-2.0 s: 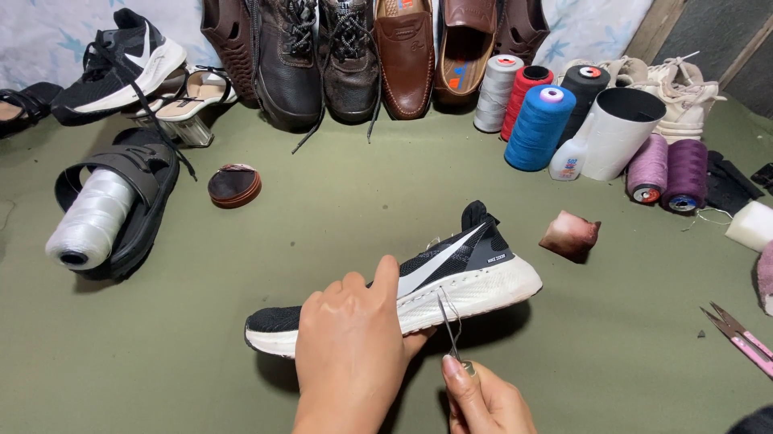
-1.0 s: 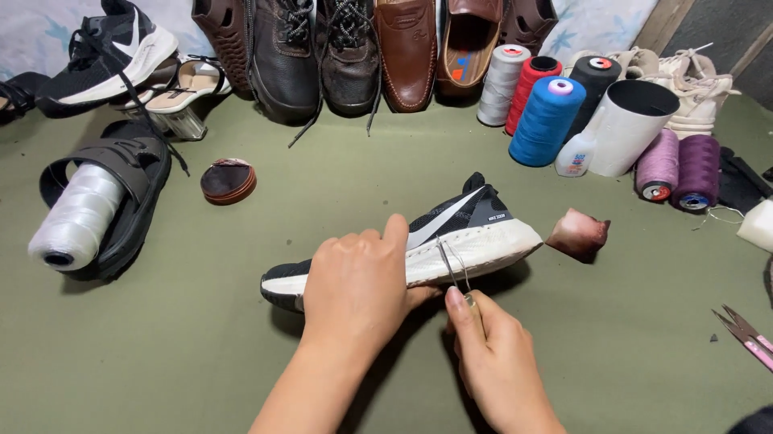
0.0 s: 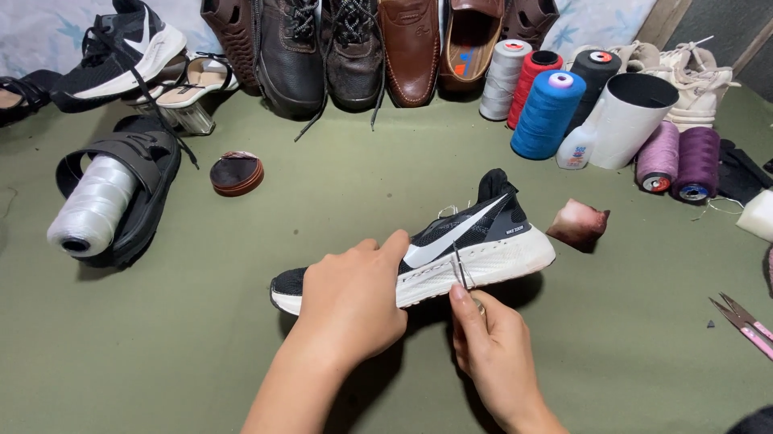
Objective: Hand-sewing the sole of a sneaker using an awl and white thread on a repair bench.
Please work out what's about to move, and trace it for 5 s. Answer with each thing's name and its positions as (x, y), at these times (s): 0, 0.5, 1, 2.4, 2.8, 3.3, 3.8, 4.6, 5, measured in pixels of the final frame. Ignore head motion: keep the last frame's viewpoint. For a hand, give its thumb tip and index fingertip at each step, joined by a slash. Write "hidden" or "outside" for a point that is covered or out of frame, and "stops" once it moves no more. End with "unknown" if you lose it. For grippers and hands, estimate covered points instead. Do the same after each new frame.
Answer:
wooden-handled awl: (473, 305) (473, 319) (473, 323) (501, 312) (496, 340) (473, 351) (513, 344) (527, 354) (529, 343)
strand of white thread: (469, 272) (463, 278) (450, 295) (485, 273) (482, 273) (482, 273) (474, 282) (468, 280) (465, 278)
right hand: (456, 288)/(473, 335) (453, 308)/(478, 352) (451, 308)/(477, 351) (476, 303)/(495, 351) (464, 322)/(475, 359) (454, 337)/(473, 368) (476, 341)/(509, 369) (492, 361)/(524, 355) (503, 349)/(510, 339)

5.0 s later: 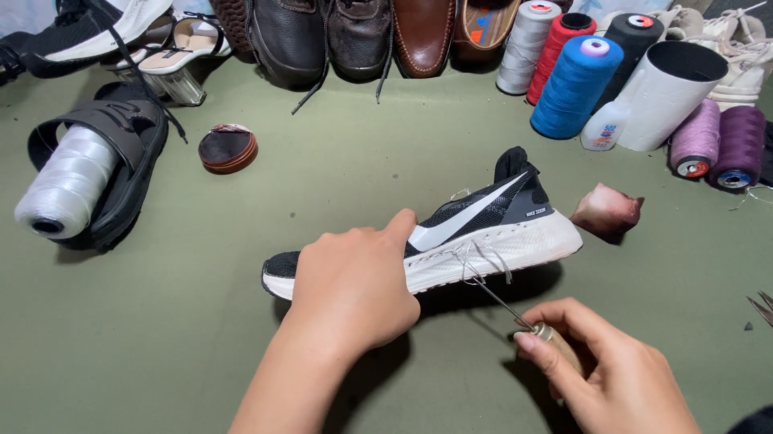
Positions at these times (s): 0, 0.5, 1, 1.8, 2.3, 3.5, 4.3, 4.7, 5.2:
wooden-handled awl: (547, 339) (542, 311) (520, 272) (621, 299) (476, 310) (715, 288) (477, 311) (473, 308) (470, 304)
strand of white thread: (481, 268) (478, 265) (466, 249) (522, 248) (512, 262) stops
right hand: (518, 344)/(525, 334) (491, 290)/(490, 286) (471, 255)/(473, 270) (635, 243)/(594, 250) (476, 299)/(466, 350) (745, 239)/(671, 286) (478, 305)/(471, 353) (477, 303)/(471, 352) (475, 299)/(462, 345)

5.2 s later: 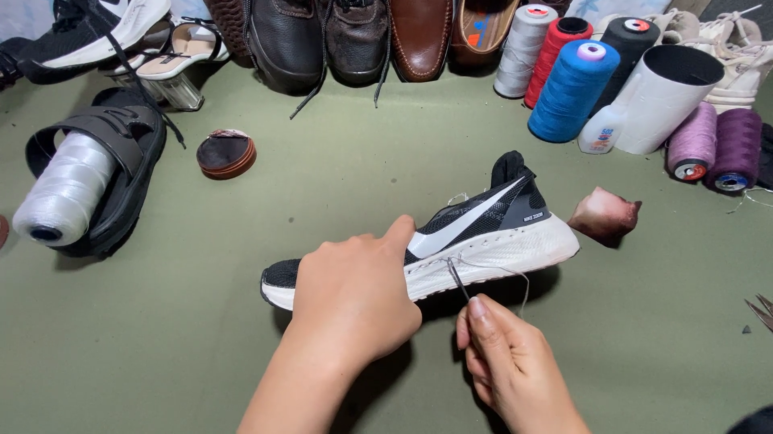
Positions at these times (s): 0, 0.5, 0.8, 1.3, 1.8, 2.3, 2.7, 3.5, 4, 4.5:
wooden-handled awl: (473, 309) (480, 307) (535, 291) (742, 307) (459, 315) (458, 312) (460, 315) (460, 311) (469, 310) (459, 309)
strand of white thread: (513, 272) (489, 279) (468, 277) (497, 301) (494, 295) (493, 301) (493, 297) (493, 297) (500, 296) (499, 293)
right hand: (478, 304)/(465, 350) (485, 301)/(471, 347) (542, 284)/(515, 329) (768, 260)/(701, 302) (463, 308)/(451, 358) (463, 306)/(453, 354) (463, 307)/(457, 357) (463, 305)/(457, 354) (473, 309)/(466, 359) (463, 304)/(464, 357)

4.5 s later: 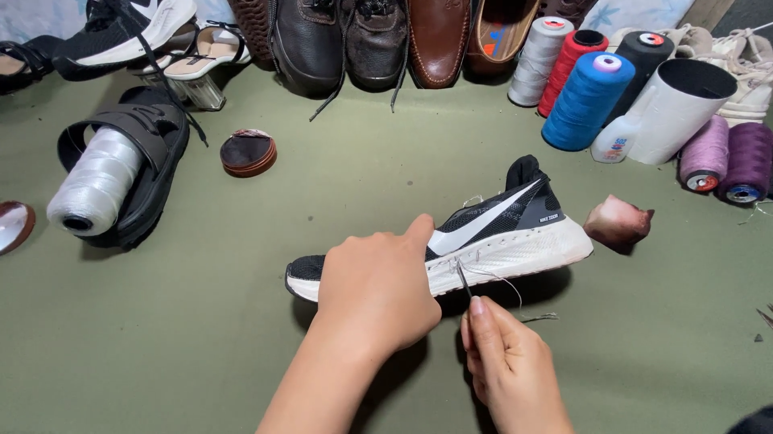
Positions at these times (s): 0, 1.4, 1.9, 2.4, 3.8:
wooden-handled awl: (473, 307) (482, 309) (511, 295) (730, 308) (466, 314)
strand of white thread: (516, 292) (459, 279) (495, 270) (588, 249) (509, 307)
right hand: (477, 303)/(478, 355) (485, 307)/(492, 362) (513, 292)/(509, 350) (742, 257)/(699, 313) (469, 309)/(469, 361)

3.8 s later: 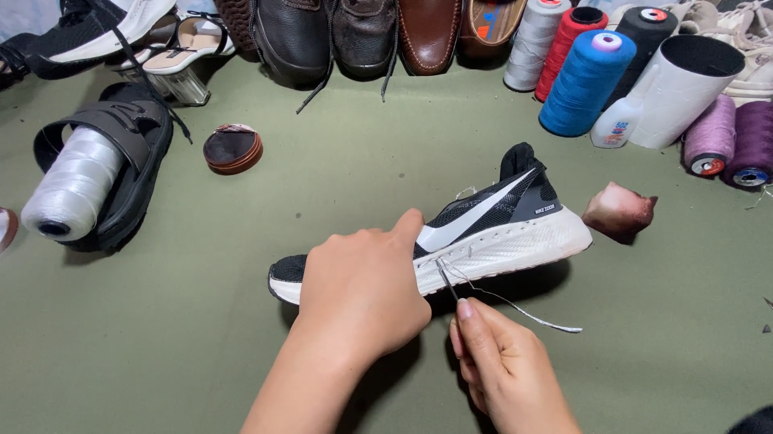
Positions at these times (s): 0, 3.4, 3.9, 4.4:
wooden-handled awl: (463, 310) (621, 307) (625, 289) (488, 368)
right hand: (465, 304)/(467, 358) (729, 243)/(729, 191) (633, 314)/(616, 279) (474, 369)/(469, 325)

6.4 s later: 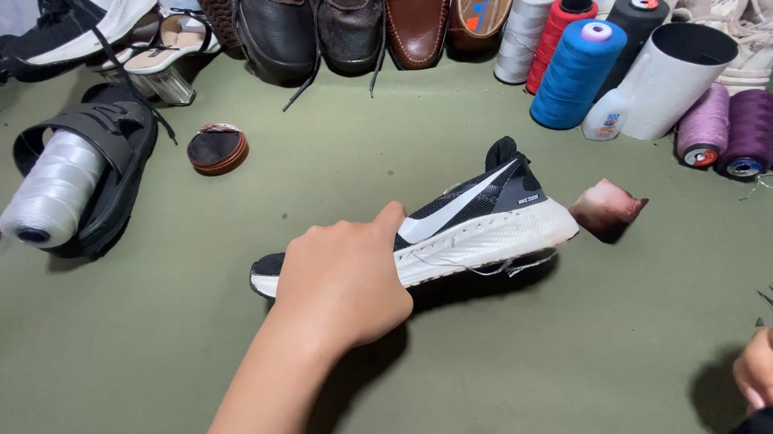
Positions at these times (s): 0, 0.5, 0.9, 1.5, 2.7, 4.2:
black sneaker with white swoosh and sole: (419, 233) (416, 232) (414, 220) (421, 193) (432, 200) (433, 199)
wooden-handled awl: (473, 335) (455, 340) (470, 323) (459, 280) (469, 290) (498, 283)
left hand: (364, 290)/(386, 248) (378, 286)/(384, 249) (368, 267)/(381, 237) (411, 243)/(380, 170) (418, 244)/(394, 211) (422, 242)/(402, 218)

